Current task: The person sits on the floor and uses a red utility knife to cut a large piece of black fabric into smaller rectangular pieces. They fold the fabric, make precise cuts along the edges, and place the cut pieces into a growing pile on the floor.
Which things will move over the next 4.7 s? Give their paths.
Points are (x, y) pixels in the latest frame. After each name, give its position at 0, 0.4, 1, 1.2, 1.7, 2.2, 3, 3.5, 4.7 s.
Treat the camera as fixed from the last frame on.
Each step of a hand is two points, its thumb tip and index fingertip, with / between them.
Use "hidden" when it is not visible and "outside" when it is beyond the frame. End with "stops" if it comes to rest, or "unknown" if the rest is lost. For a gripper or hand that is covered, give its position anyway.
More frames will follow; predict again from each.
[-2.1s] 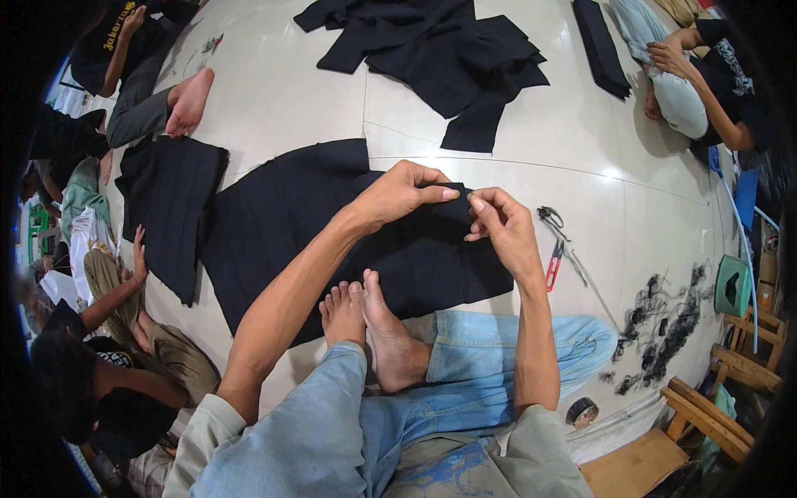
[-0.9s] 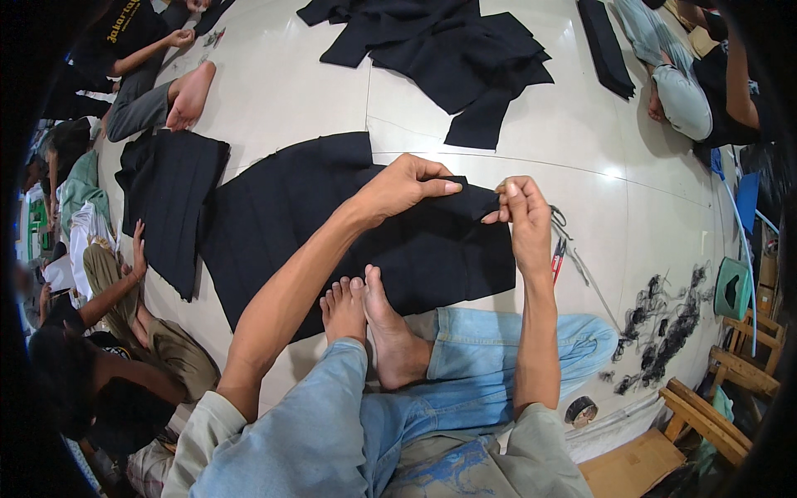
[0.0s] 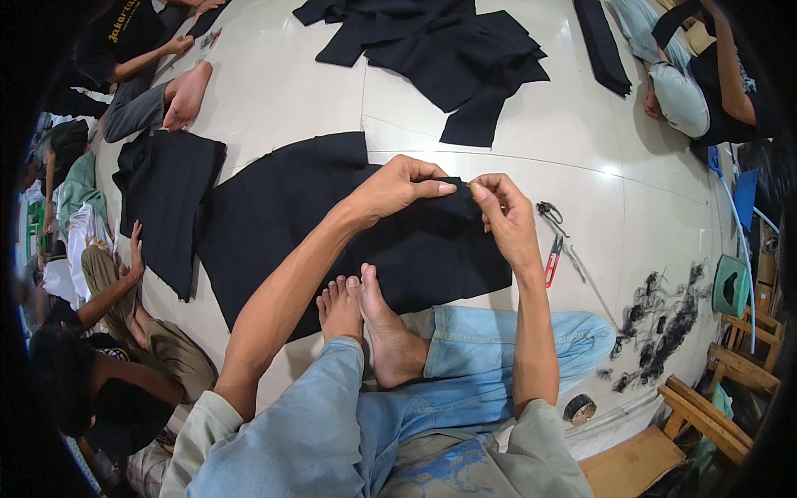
large black fabric panel: (355, 237) (353, 236) (354, 234) (363, 235) (394, 237) stops
bunch of loose black threads: (552, 217) (552, 217) (552, 217) (550, 216) (680, 314) (666, 352) hidden hidden hidden
left hand: (454, 190)/(450, 196) (453, 195)/(447, 201) (452, 198)/(445, 203) (447, 202)/(437, 207) (385, 134)/(373, 107) (419, 200)/(425, 174) (445, 339)/(468, 320) (448, 347)/(466, 333) (668, 332)/(663, 325)
right hand: (480, 186)/(474, 191) (503, 175)/(495, 184) (537, 168)/(527, 185) (558, 192)/(565, 195) (683, 310)/(686, 318) (671, 351)/(678, 358) (638, 425)/(648, 420) (747, 401)/(745, 367) (720, 464)/(712, 461)

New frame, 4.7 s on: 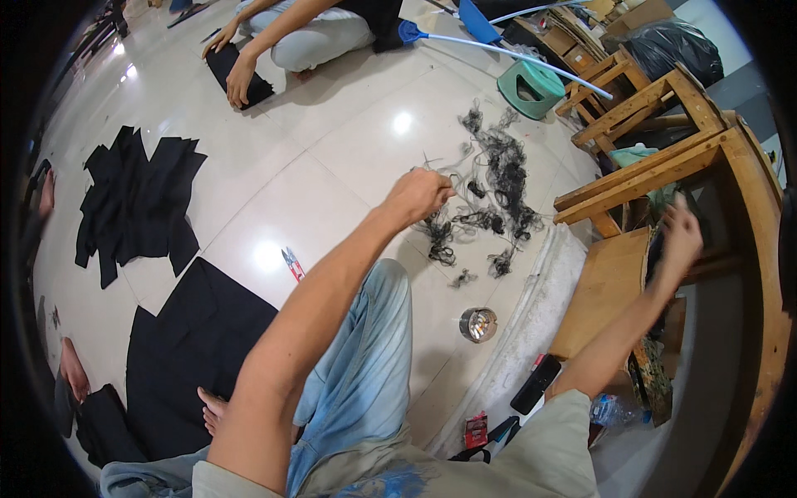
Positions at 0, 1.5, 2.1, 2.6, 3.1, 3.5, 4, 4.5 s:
large black fabric panel: (193, 349) (189, 385) (189, 377) (191, 376) (192, 373) (188, 366) stops
red thread snips: (294, 265) (294, 265) (281, 270) (270, 274) (149, 259) (154, 271) stops
left hand: (453, 197)/(445, 197) (236, 411)/(227, 409) (241, 420)/(227, 408) (160, 284)/(146, 273) (169, 270)/(164, 271) (162, 273)/(162, 274) stops
right hand: (678, 197)/(667, 205) (209, 294)/(204, 282) (283, 247)/(286, 226) (273, 244)/(273, 247) (154, 243)/(160, 263) (156, 263)/(165, 276) stops

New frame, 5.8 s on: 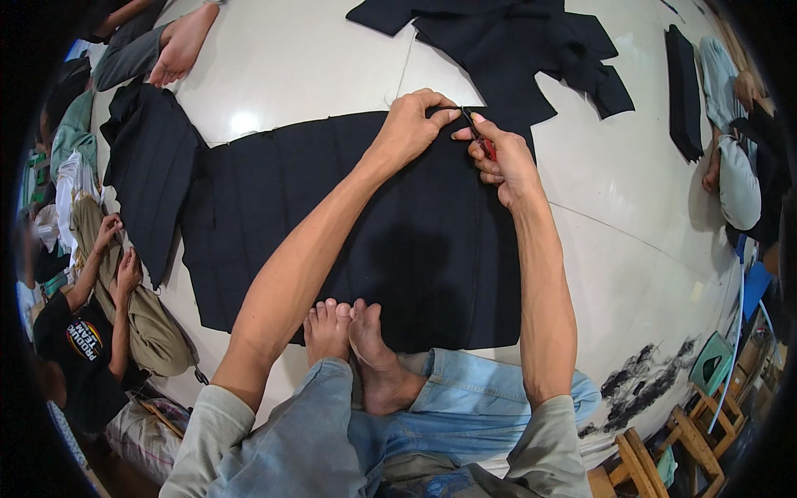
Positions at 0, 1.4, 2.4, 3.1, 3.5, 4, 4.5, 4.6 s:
large black fabric panel: (361, 229) (363, 231) (363, 232) (364, 230) (361, 230) (376, 230) (383, 222) (385, 220)
red thread snips: (481, 139) hidden (481, 138) (487, 113) (479, 114) (468, 107) (490, 100) (538, 115)
left hand: (455, 113)/(449, 110) (454, 112)/(452, 108) (451, 113)/(450, 111) (451, 111)/(450, 108) (451, 110)/(449, 108) (446, 111)/(449, 109) (434, 110)/(431, 112) (437, 111)/(432, 113)
right hand: (478, 117)/(460, 139) (517, 100)/(495, 117) (469, 112)/(458, 136) (475, 107)/(470, 118) (468, 108)/(472, 107) (464, 113)/(466, 109) (493, 103)/(500, 98) (534, 119)/(537, 117)

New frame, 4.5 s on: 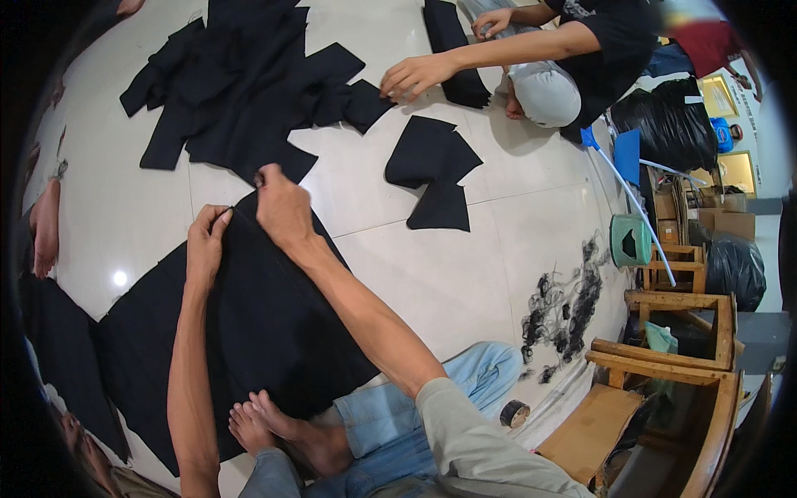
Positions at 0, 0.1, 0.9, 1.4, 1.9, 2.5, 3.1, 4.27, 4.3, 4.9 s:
large black fabric panel: (237, 324) (237, 321) (218, 346) (214, 344) stops
red thread snips: (260, 182) (300, 171) (243, 252) (238, 227) (213, 223) (210, 216) (225, 186) (217, 202) (212, 202) (207, 223)
left hand: (228, 214)/(228, 215) (230, 213)/(229, 216) (220, 256)/(191, 228) (206, 246)/(207, 240) (195, 239)/(202, 239) stops
right hand: (264, 183)/(267, 175) (298, 176)/(301, 173) (236, 259)/(231, 260) (216, 230)/(221, 231) (200, 234)/(205, 228) (197, 222)/(200, 218) (208, 197)/(217, 206) (210, 209)/(216, 211) (208, 213)/(215, 214) (202, 232)/(207, 228)

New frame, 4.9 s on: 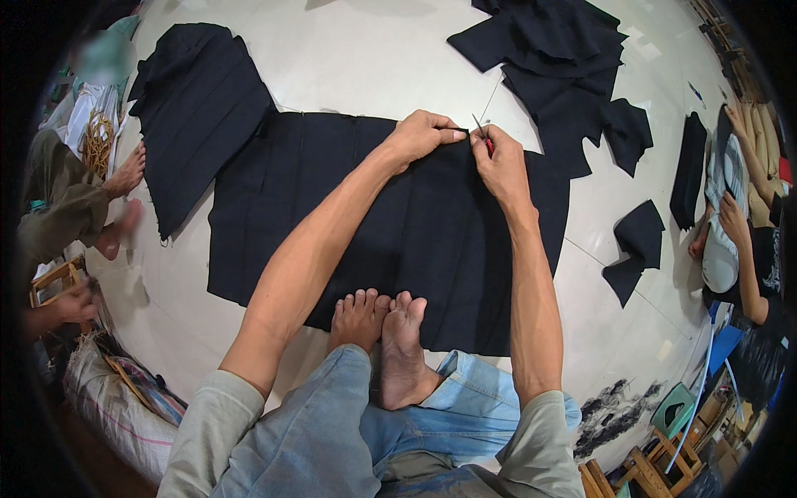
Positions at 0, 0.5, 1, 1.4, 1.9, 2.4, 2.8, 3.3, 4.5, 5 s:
red thread snips: (484, 137) (514, 135) (542, 123) (524, 176) (524, 173) (428, 156) (423, 150) (424, 145) (450, 113) (440, 121)
left hand: (462, 136)/(460, 140) (461, 134)/(459, 138) (460, 133)/(456, 139) (453, 134)/(446, 136) (422, 148)/(411, 123) (411, 132)/(410, 126) (408, 129)/(407, 125) (408, 131)/(407, 126) (411, 122)/(410, 120) (410, 121)/(411, 121)
right hand: (476, 139)/(477, 139) (495, 128)/(494, 134) (524, 115)/(519, 134) (510, 170)/(502, 165) (507, 163)/(507, 163) (435, 130)/(408, 148) (426, 130)/(405, 146) (423, 124)/(406, 143) (431, 118)/(431, 124) (425, 123)/(423, 119)

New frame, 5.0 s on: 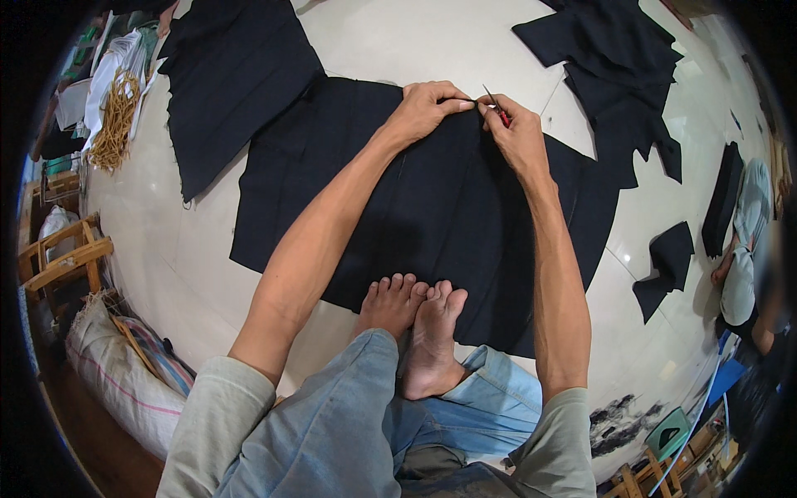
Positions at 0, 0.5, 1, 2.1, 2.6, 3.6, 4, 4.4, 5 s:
large black fabric panel: (426, 205) (426, 206) (420, 206) (460, 227) stops
red thread snips: (499, 110) (493, 95) (509, 198) (488, 130) (513, 120) (497, 130) (513, 128) (526, 130) (476, 165)
left hand: (469, 104)/(468, 105) (470, 106)/(467, 102) (459, 131)/(456, 94) (464, 140)/(462, 110) (473, 119)/(472, 117) (466, 127)/(482, 94) (470, 126)/(467, 127) stops
right hand: (485, 109)/(482, 104) (489, 96)/(495, 90) (502, 188)/(513, 163) (481, 136)/(490, 119) (488, 127)/(489, 131) (482, 135)/(488, 131) (494, 126)/(495, 133) (517, 120)/(506, 132) (488, 143)/(459, 158)

